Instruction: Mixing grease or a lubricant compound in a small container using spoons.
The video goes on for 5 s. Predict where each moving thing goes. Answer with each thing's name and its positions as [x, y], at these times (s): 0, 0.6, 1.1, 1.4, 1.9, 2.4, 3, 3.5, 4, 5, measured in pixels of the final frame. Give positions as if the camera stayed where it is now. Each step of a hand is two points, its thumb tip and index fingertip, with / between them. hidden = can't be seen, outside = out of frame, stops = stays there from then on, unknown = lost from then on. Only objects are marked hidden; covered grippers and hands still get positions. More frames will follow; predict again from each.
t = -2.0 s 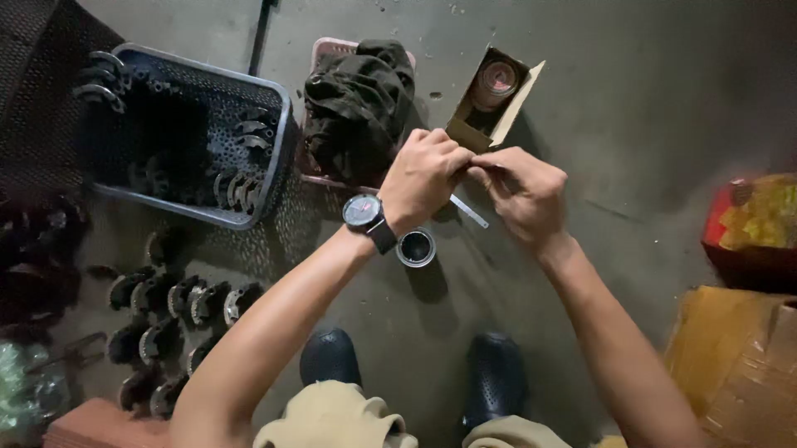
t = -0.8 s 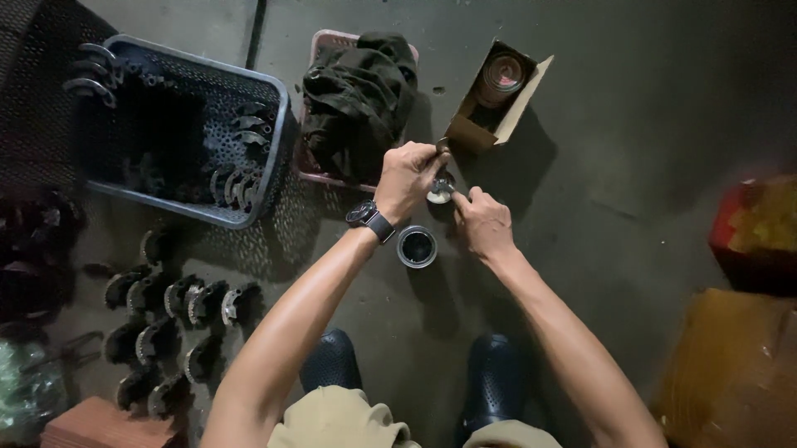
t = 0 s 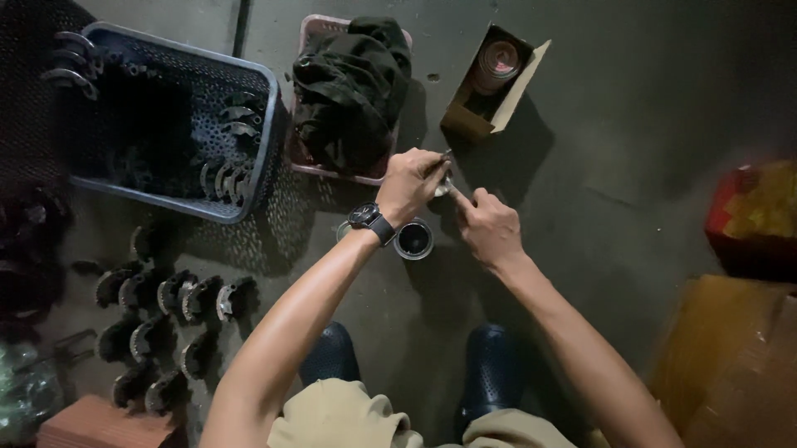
metal spoon: [445, 164] [435, 160] [435, 162] [434, 161] [432, 159] [430, 157] [428, 157] [429, 156] [429, 152] [436, 151]
left hand: [447, 164]/[440, 166] [436, 165]/[437, 155] [438, 164]/[438, 154] [437, 164]/[439, 153] [435, 159]/[437, 152] [433, 158]/[436, 151] [430, 158]/[433, 152] [430, 158]/[435, 150] [422, 152]/[432, 144] [439, 152]/[435, 151]

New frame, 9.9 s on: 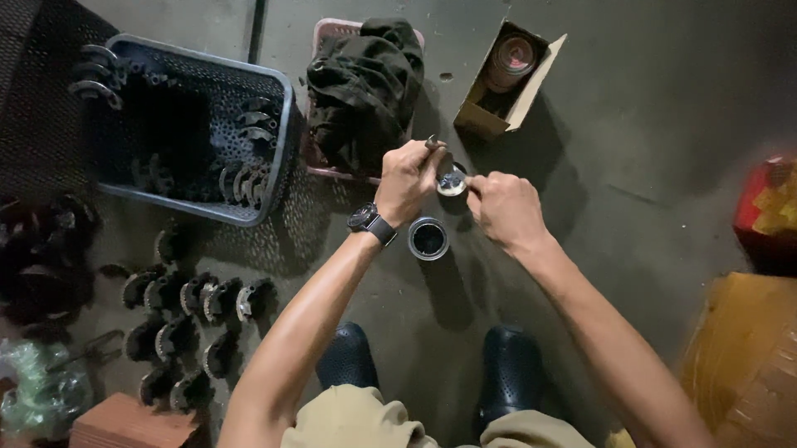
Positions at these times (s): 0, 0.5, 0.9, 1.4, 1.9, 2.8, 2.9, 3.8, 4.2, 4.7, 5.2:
metal spoon: [440, 154] [437, 149] [435, 149] [442, 149] [432, 143] [418, 138] [418, 138] [408, 140] [406, 139] [415, 137] [431, 126]
left hand: [441, 152]/[440, 148] [440, 148]/[442, 141] [437, 148]/[438, 142] [444, 143]/[431, 155] [437, 135]/[428, 148] [426, 132]/[417, 149] [422, 132]/[409, 151] [409, 135]/[407, 141] [408, 135]/[402, 149] [417, 129]/[421, 137] [432, 120]/[430, 127]

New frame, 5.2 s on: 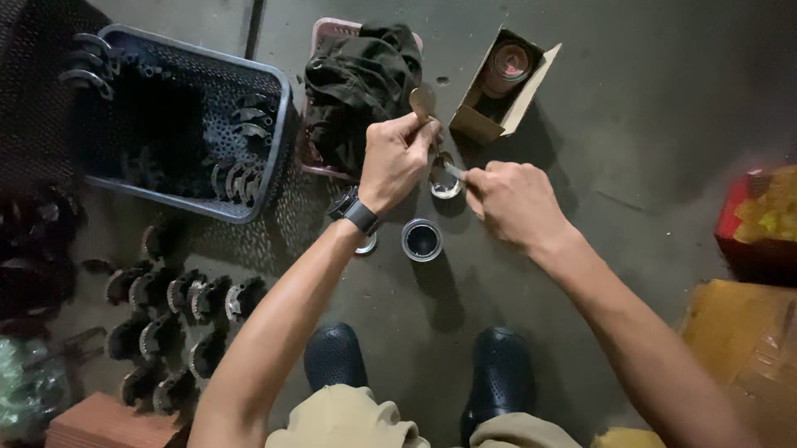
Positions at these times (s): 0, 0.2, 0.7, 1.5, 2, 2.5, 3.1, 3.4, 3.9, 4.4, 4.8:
flat metal stirring strip: [458, 173] [460, 169] [472, 176] [459, 163] [461, 163] [469, 184] [485, 183] hidden hidden hidden [504, 172]
left hand: [433, 124]/[432, 131] [431, 119]/[432, 125] [438, 111]/[434, 126] [435, 107]/[427, 123] [429, 107]/[425, 121] [424, 109]/[420, 122] [426, 106]/[432, 125] [441, 109]/[442, 131] [435, 100]/[439, 123] [435, 92]/[437, 113] [414, 121]/[424, 126]
right hand: [467, 193]/[470, 183] [473, 193]/[471, 181] [481, 193]/[484, 185] [467, 192]/[471, 176] [474, 195]/[474, 177] [482, 203]/[485, 193] [524, 189]/[519, 176] [499, 182]/[499, 181] [493, 183]/[503, 184] [487, 172]/[495, 174] [525, 191]/[524, 181]

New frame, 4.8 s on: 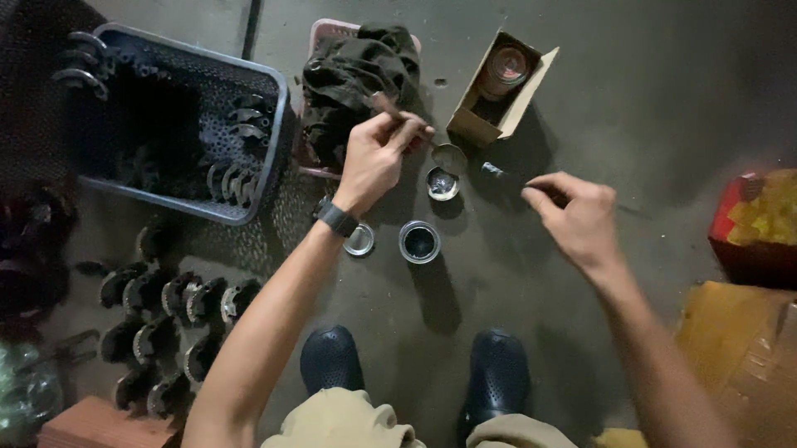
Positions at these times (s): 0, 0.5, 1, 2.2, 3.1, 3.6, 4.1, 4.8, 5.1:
metal spoon: [422, 134] [399, 159] [400, 161] [400, 160] [407, 157] [404, 164] [405, 146] [399, 142] [400, 141]
flat metal stirring strip: [504, 175] [489, 188] [475, 188] hidden [456, 209] [500, 185] [472, 192] [462, 203] [464, 189]
left hand: [416, 124]/[426, 129] [369, 140]/[383, 145] [369, 143]/[381, 148] [366, 146]/[381, 148] [375, 149]/[391, 149] [371, 141]/[389, 140] [398, 114]/[404, 124] [391, 109]/[398, 119] [389, 109]/[397, 118]
right hand: [525, 195]/[524, 185] [501, 206]/[499, 203] [487, 205]/[486, 201] [482, 210]/[481, 205] [471, 215]/[470, 211] [515, 203]/[513, 198] [492, 203]/[492, 198] [477, 206]/[478, 201] [487, 207]/[484, 203]

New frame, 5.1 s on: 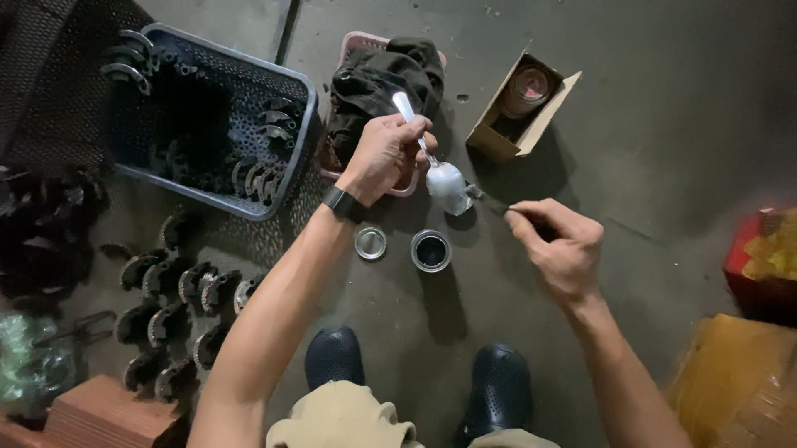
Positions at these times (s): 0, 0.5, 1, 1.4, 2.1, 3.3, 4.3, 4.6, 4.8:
flat metal stirring strip: [491, 202] [490, 202] [480, 227] [469, 227] [460, 233] [529, 191] [516, 198] [513, 200] [521, 193]
left hand: [419, 119]/[426, 127] [418, 119]/[426, 129] [416, 117]/[423, 126] [407, 113]/[419, 122] [399, 113]/[407, 126] [379, 138]/[400, 143] [389, 151]/[411, 151] [383, 149]/[405, 150] [381, 148]/[407, 154]
right hand: [512, 221]/[509, 217] [513, 214]/[510, 209] [501, 229]/[501, 223] [500, 233]/[502, 226] [485, 244]/[488, 240] [539, 212]/[537, 203] [502, 218]/[500, 212] [525, 219]/[524, 212] [535, 214]/[534, 208]

